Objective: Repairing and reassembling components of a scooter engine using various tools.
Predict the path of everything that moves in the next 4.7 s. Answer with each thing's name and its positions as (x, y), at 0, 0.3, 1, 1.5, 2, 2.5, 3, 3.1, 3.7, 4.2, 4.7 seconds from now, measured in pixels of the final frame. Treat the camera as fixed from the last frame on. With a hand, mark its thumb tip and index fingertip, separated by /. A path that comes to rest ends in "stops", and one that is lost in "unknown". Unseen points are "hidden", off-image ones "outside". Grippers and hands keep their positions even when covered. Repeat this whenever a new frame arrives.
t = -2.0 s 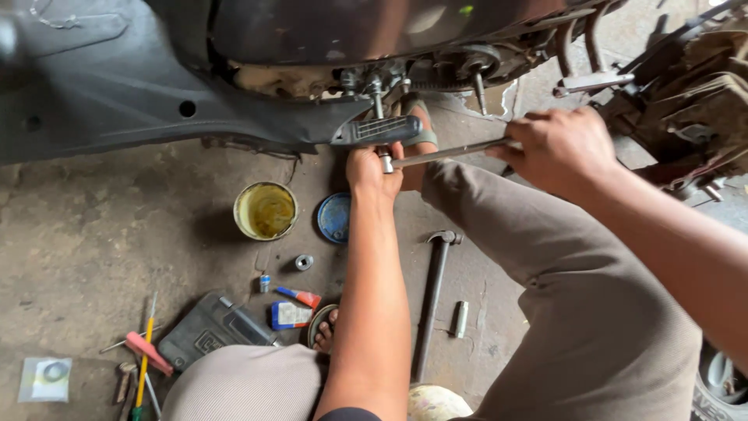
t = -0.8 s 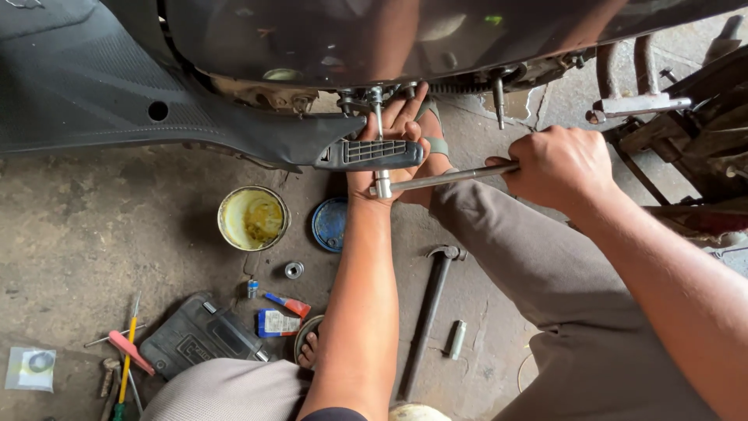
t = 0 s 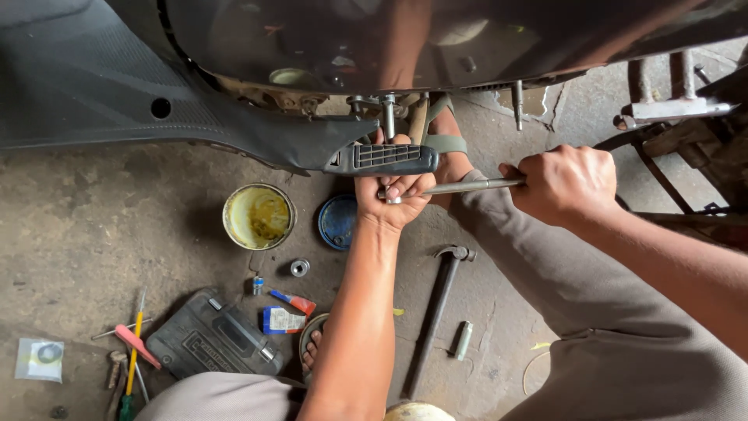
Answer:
long-handled steel socket wrench: (444, 188) (437, 186) (460, 188) (450, 195) (445, 199) (438, 195) (446, 188) (443, 185) (461, 180) (449, 191) (455, 188)
left hand: (374, 125)/(380, 167) (371, 123)/(382, 155) (390, 142)/(396, 159) (377, 132)/(411, 126) (365, 136)/(383, 145) (369, 140)/(374, 156) (373, 135)/(389, 148) (364, 126)/(383, 138) (386, 134)/(397, 143) (392, 135)/(411, 124) (378, 132)/(409, 128)
right hand: (502, 165)/(532, 183) (485, 177)/(502, 185) (538, 191)/(586, 185) (520, 212)/(597, 224) (543, 209)/(608, 204) (534, 191)/(565, 191) (525, 187)/(537, 184) (521, 197)/(532, 184) (539, 184)/(589, 173) (515, 206)/(593, 208) (537, 195)/(609, 190)

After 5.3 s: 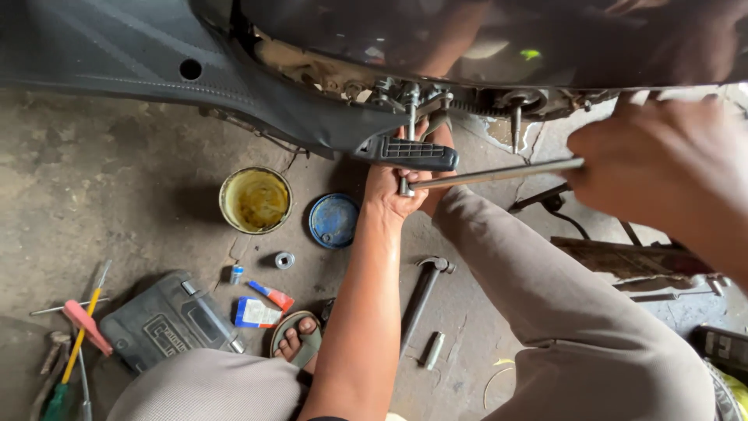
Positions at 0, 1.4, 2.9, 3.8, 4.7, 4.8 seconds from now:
long-handled steel socket wrench: (467, 178) (457, 193) (465, 200) (462, 188) stops
left hand: (396, 129)/(424, 126) (400, 130)/(411, 145) (410, 138)/(416, 163) (395, 133)/(426, 127) (382, 135)/(395, 156) (396, 140)/(402, 149)
right hand: (551, 179)/(585, 185) (558, 181)/(593, 188) (513, 209)/(546, 212) (550, 182)/(588, 168) (564, 199)/(622, 200) (573, 200)/(625, 202)

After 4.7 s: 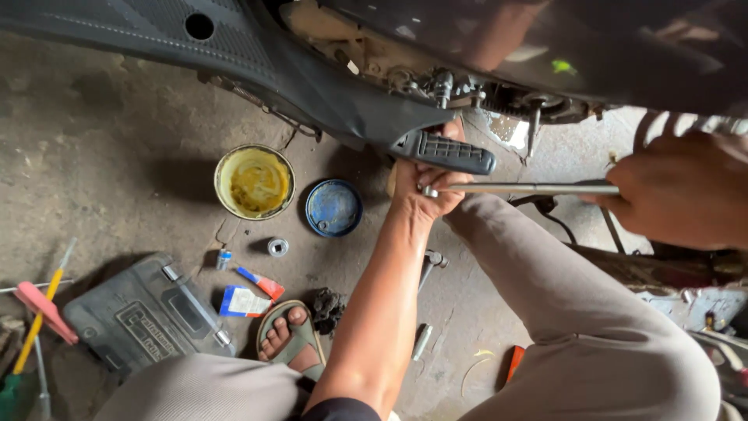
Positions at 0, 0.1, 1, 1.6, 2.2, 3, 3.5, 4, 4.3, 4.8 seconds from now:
long-handled steel socket wrench: (491, 188) (493, 187) (499, 184) (476, 202) (479, 205) (523, 220) (514, 222) (504, 230) (502, 226) (508, 236)
left hand: (421, 118)/(433, 143) (435, 125)/(441, 135) (438, 120)/(459, 141) (429, 132)/(430, 156) (432, 125)/(443, 153) (448, 148)/(475, 144) (433, 141)/(473, 142) (428, 154)/(442, 171) (429, 151)/(451, 170) (448, 158)/(456, 176)
right hand: (597, 204)/(657, 211) (603, 206)/(658, 213) (562, 193)/(561, 192) (540, 222)/(552, 208) (521, 218)/(532, 212) (639, 260)/(699, 255) (628, 249)/(693, 261) (607, 253)/(681, 233) (617, 243)/(656, 245) (638, 271)/(651, 268)

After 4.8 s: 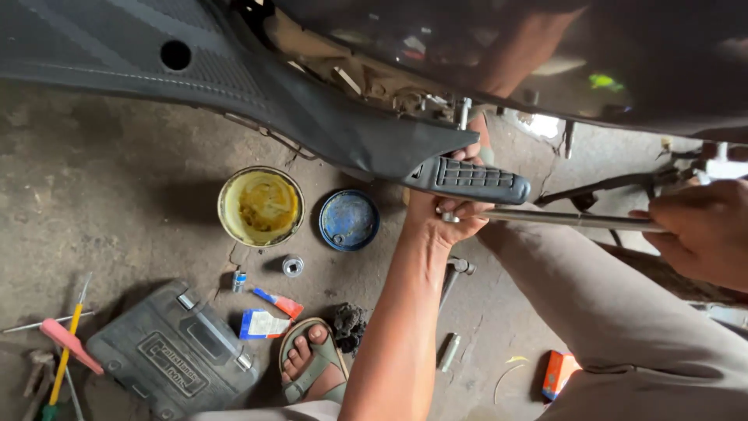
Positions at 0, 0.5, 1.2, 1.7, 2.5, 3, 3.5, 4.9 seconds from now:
long-handled steel socket wrench: (517, 215) (503, 200) (490, 199) (497, 202) (445, 282) (396, 360) (406, 383) (395, 358)
Y-shaped metal pulley holder tool: (478, 105) (478, 105) (478, 105) (478, 105) (581, 119) (524, 118) (573, 131) (560, 132)
left hand: (447, 137)/(455, 156) (436, 126)/(441, 149) (433, 124)/(441, 148) (434, 126)/(441, 150) (397, 203)/(404, 226) (415, 368)/(388, 389) (435, 384)/(394, 405) (417, 361)/(381, 382)

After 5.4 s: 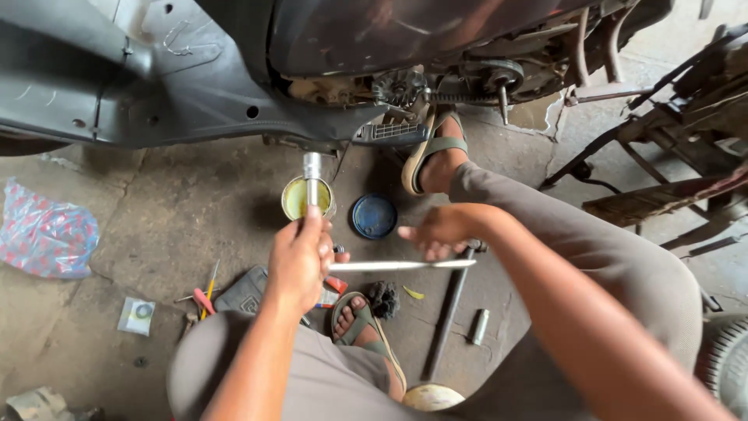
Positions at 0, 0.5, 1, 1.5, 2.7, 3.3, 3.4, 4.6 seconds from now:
long-handled steel socket wrench: (362, 267) (418, 252) (441, 286) (432, 308) hidden (421, 306) (418, 307) (427, 313)
Y-shaped metal pulley holder tool: (421, 108) (421, 108) (421, 108) (351, 210) (408, 257) (346, 336) (353, 342) (441, 200)
left hand: (321, 213)/(334, 234) (391, 215)/(397, 241) (439, 278)/(427, 298) (374, 239)/(361, 230) (404, 225)/(384, 233) (382, 269)/(364, 271) (386, 274)/(367, 276) (407, 199)/(405, 214)
right hand: (404, 234)/(431, 256) (458, 251)/(473, 245) (464, 279)/(480, 268) (461, 286)/(465, 288) (437, 306)/(429, 300) (438, 322)/(437, 321) (437, 321)/(441, 323) (432, 223)/(439, 206)

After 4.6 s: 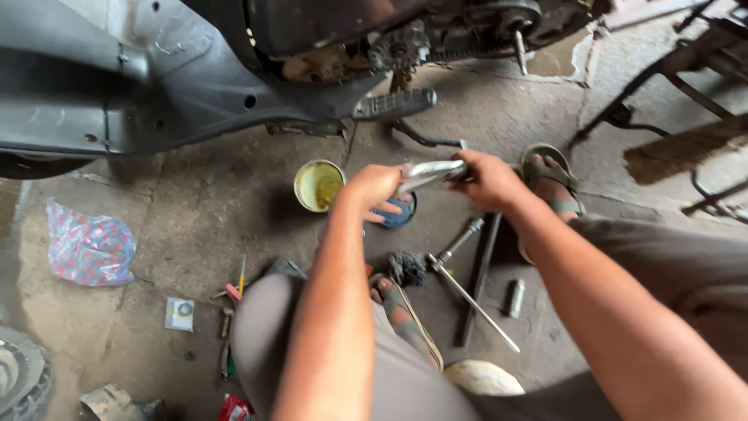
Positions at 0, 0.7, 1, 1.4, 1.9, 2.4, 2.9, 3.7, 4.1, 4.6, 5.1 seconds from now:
Y-shaped metal pulley holder tool: (435, 173) (402, 73) (391, 55) (388, 58) (387, 60) (376, 64) (372, 58) (375, 74) (372, 79) (364, 63) (360, 52)
left hand: (411, 171)/(412, 186) (411, 121)/(399, 115) (402, 109)/(404, 105) (380, 95)/(374, 88) (371, 95)/(364, 96) (362, 97)/(362, 105) (364, 93)/(365, 96) (353, 106)/(339, 106) (364, 105)/(359, 101) (371, 93)/(367, 97) (366, 85)/(368, 97)
right hand: (443, 191)/(449, 173) (413, 130)/(414, 114) (408, 124)/(411, 100) (399, 93)/(407, 90) (402, 90)/(405, 93) (398, 86)/(401, 83) (396, 76)/(399, 67) (394, 104)/(398, 97) (416, 170)/(424, 159) (389, 77)/(401, 49) (388, 65)/(394, 51)

